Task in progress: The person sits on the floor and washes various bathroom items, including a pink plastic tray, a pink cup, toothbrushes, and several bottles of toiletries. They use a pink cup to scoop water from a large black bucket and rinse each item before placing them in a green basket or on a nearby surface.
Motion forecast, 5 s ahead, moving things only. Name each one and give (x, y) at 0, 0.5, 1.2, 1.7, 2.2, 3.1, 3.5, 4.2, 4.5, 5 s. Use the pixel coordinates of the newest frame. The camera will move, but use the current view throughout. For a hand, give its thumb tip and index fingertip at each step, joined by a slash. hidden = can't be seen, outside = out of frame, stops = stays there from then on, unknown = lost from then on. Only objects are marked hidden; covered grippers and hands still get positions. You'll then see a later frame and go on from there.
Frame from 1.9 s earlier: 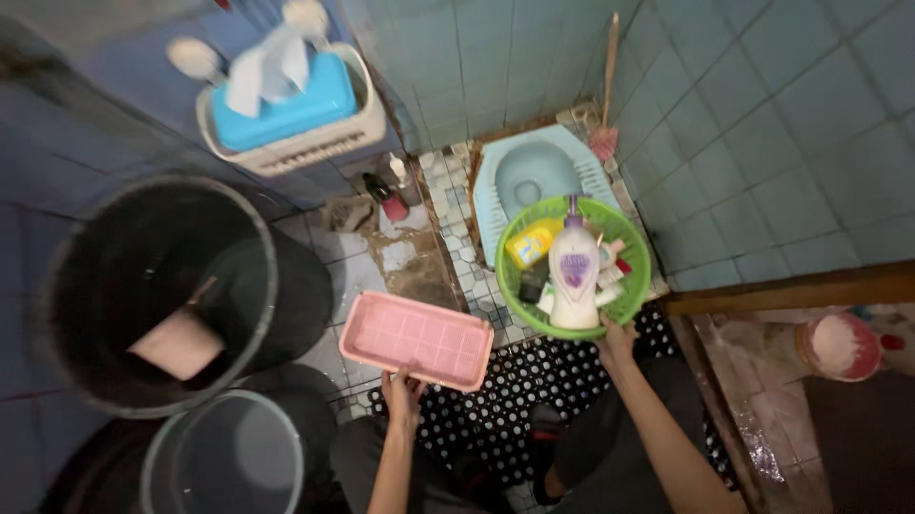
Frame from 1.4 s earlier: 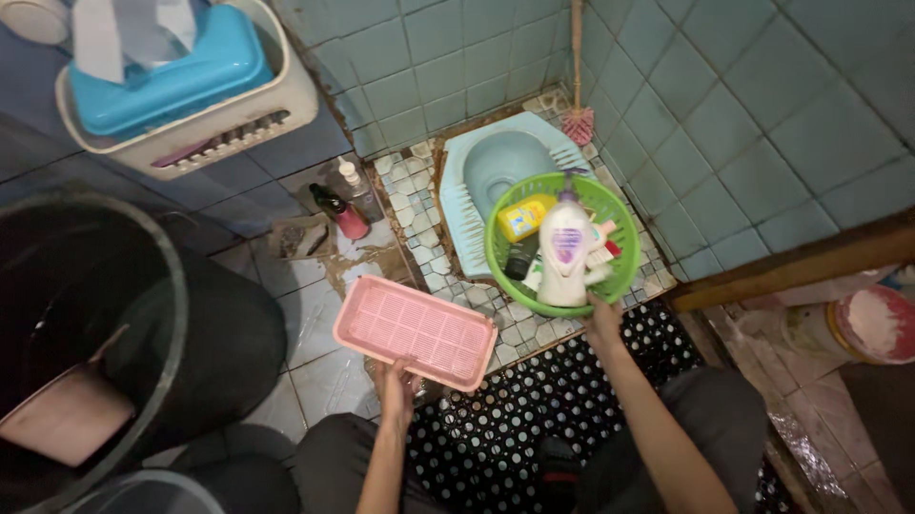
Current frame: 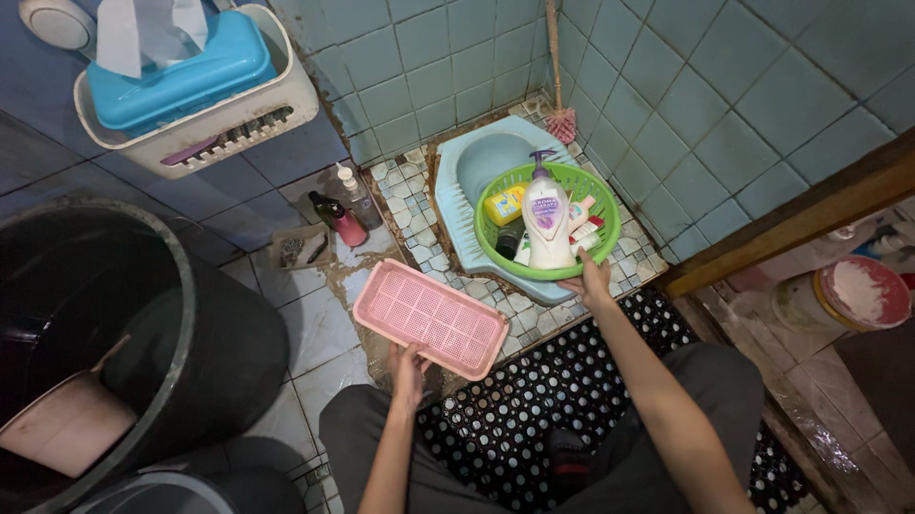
pink rectangular plastic tray: (430, 318) (435, 318) (465, 307) (440, 325) (428, 325) (420, 306) stops
pink water scoop with handle: (69, 424) (69, 424) (69, 424) (69, 424) (63, 426) (110, 383) (128, 375) (153, 364) (142, 365) (112, 364)
left hand: (420, 345)/(406, 328) (424, 346)/(406, 332) (454, 328)/(433, 317) (240, 399)/(218, 387) (49, 426)/outside (94, 393)/(81, 393) (86, 427)/(84, 417) (59, 430)/(56, 420) (49, 428)/(32, 427) (28, 436)/outside
right hand: (580, 250)/(591, 252) (589, 246)/(622, 268) (520, 337)/(519, 332) (451, 338)/(464, 304) (431, 352)/(428, 319) (298, 322)/(294, 302) (133, 354)/(111, 334) (179, 330)/(161, 329) (166, 341)/(192, 332) (142, 361)/(135, 364)

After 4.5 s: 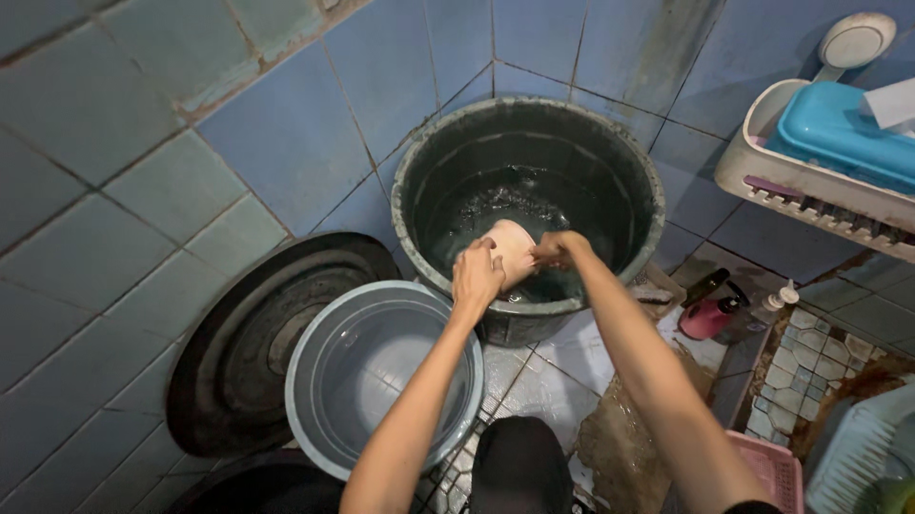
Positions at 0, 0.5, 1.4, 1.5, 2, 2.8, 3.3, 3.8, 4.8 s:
pink rectangular plastic tray: (765, 477) (765, 477) (765, 477) (765, 477) (765, 477) (700, 479) (682, 430) (703, 451) (678, 395)
pink water scoop with handle: (508, 253) (505, 237) outside outside outside (851, 479) (777, 432) (768, 386) (764, 395)
left hand: (500, 263)/(493, 251) (494, 258)/(484, 239) (502, 269)/(484, 258) (510, 268)/(494, 256) outside/(702, 490) (659, 456)/(660, 455) (654, 419)/(635, 387) (671, 435)/(670, 426) (661, 415)/(635, 380)
right hand: (531, 255)/(546, 267) (516, 254)/(511, 251) outside outside outside outside outside/(807, 510) (779, 459)/(782, 444) (784, 481)/(787, 460)

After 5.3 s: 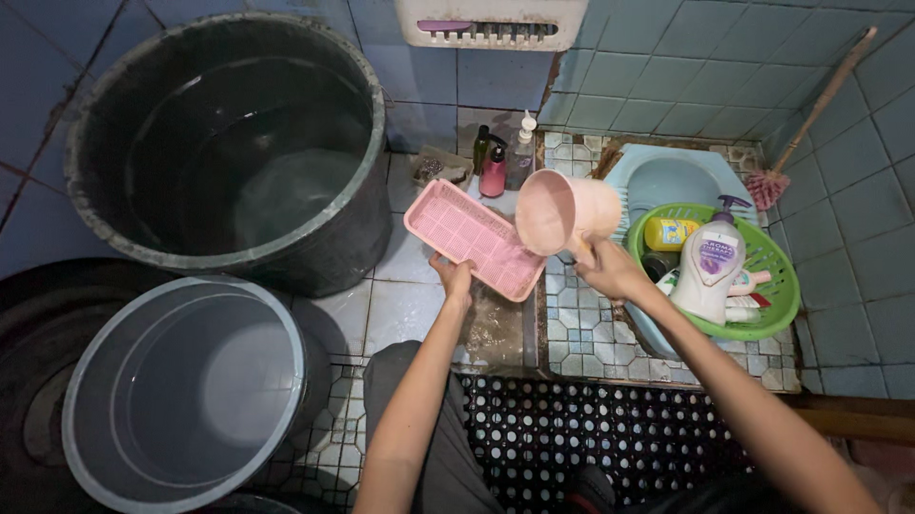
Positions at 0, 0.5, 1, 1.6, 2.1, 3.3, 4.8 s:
pink rectangular plastic tray: (475, 240) (456, 236) (486, 247) (515, 268) (508, 259) (482, 240) (491, 233)
pink water scoop with handle: (565, 213) (580, 224) (549, 222) (530, 172) (556, 151) (593, 222) (594, 300)
left hand: (472, 263)/(442, 249) (459, 261)/(426, 254) (479, 265)/(452, 254) (497, 277)/(479, 260) (492, 273)/(471, 252) (480, 258)/(446, 239) (482, 256)/(458, 242)
right hand: (578, 269)/(586, 242) (598, 279)/(601, 256) (569, 281)/(569, 258) (541, 230)/(547, 216) (564, 209)/(569, 195) (627, 313)/(615, 285) (618, 354)/(618, 350)

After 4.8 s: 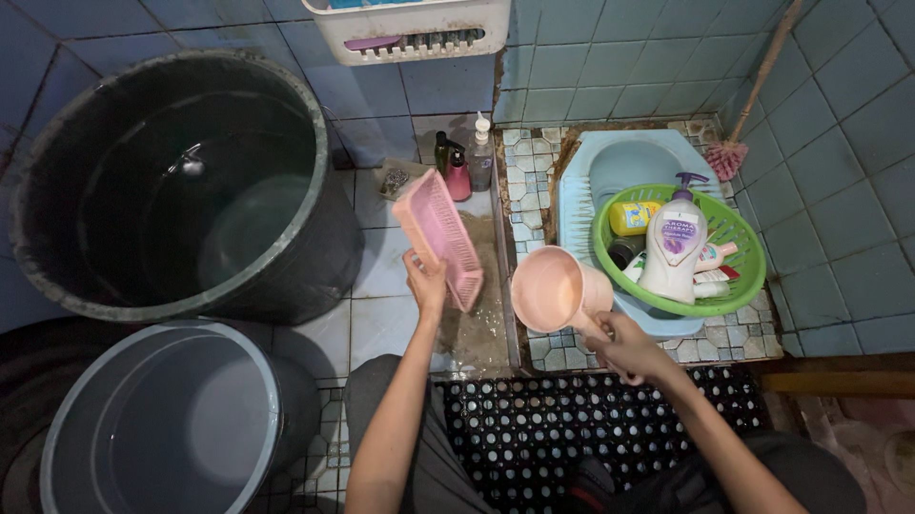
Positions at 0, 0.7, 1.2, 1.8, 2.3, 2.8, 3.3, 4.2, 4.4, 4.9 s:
pink rectangular plastic tray: (439, 240) (447, 244) (422, 258) (427, 258) (425, 235) (486, 214) (512, 194) (796, 155) outside outside
pink water scoop with handle: (558, 290) (552, 303) (538, 241) (523, 222) (529, 222) (490, 219) stops
left hand: (445, 261)/(420, 250) (436, 257)/(423, 253) (409, 261)/(393, 260) (407, 265)/(398, 259) (402, 256)/(410, 242) (460, 226)/(475, 218) (444, 158)/(451, 146) unknown
right hand: (584, 340)/(585, 336) (585, 344)/(591, 353) (558, 288)/(547, 289) (538, 266)/(529, 269) (517, 285)/(537, 247) (549, 269)/(547, 224) (658, 199)/(670, 127) unknown

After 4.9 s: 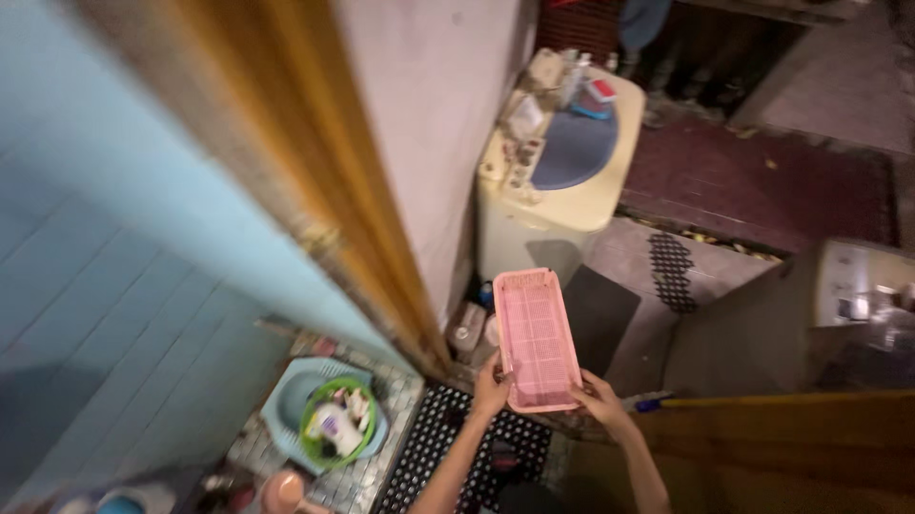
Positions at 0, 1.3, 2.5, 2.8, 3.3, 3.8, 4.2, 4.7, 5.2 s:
pink rectangular plastic tray: (538, 340) (649, 169) stops
left hand: (513, 372)/(502, 345) (502, 369)/(502, 363) outside outside outside (469, 413)/(465, 396) (544, 326)/(541, 313) (580, 264)/(571, 252) (574, 245)/(564, 237)
right hand: (570, 387)/(568, 372) (594, 227)/(611, 218) outside/(389, 507) outside/(392, 513) (468, 425)/(466, 419) (602, 301)/(597, 299) (701, 269)/(697, 267) (696, 197)/(707, 187) (638, 168)/(665, 149)

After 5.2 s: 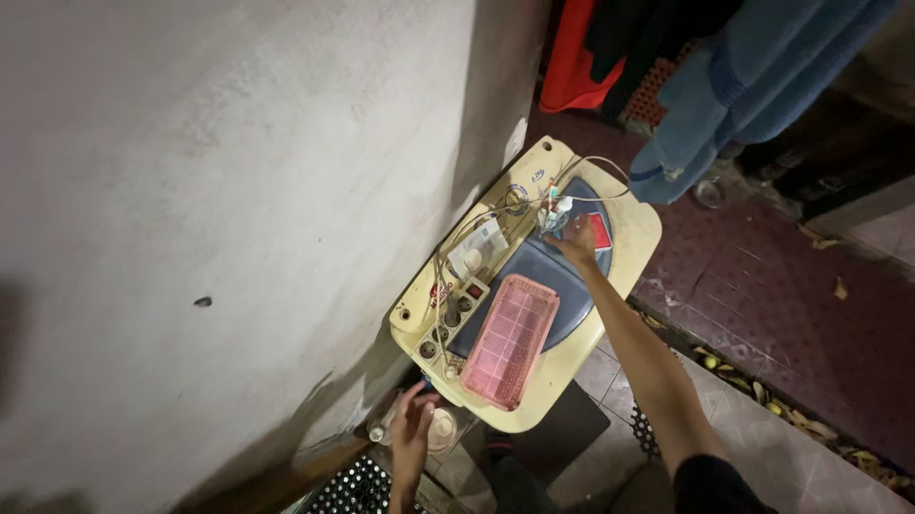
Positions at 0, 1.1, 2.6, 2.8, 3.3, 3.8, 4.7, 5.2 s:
clear cup of toothbrushes and toothpaste: (553, 213) (519, 328) (503, 396) (506, 389) (494, 400) (507, 399) (478, 427) (461, 451)
red and white soap box: (596, 231) (596, 231) (578, 273) (572, 290) (557, 294) (496, 359) (479, 384) (455, 412)
blue oval soap dish: (500, 181) (500, 181) (566, 283) (561, 300) (560, 301) (559, 304) (563, 274) (562, 270)
left hand: (430, 407)/(423, 385) (511, 387)/(481, 340) (524, 416)/(502, 384) (529, 405)/(507, 379) (523, 416)/(507, 392) (525, 433)/(508, 377) (509, 456)/(481, 391) (500, 473)/(461, 416)
right hand: (546, 239)/(580, 215) (514, 357)/(525, 310) (574, 300)/(592, 267) (566, 317)/(586, 280) (552, 315)/(570, 282) (510, 382)/(503, 334) (563, 291)/(585, 255) (553, 285)/(583, 252)

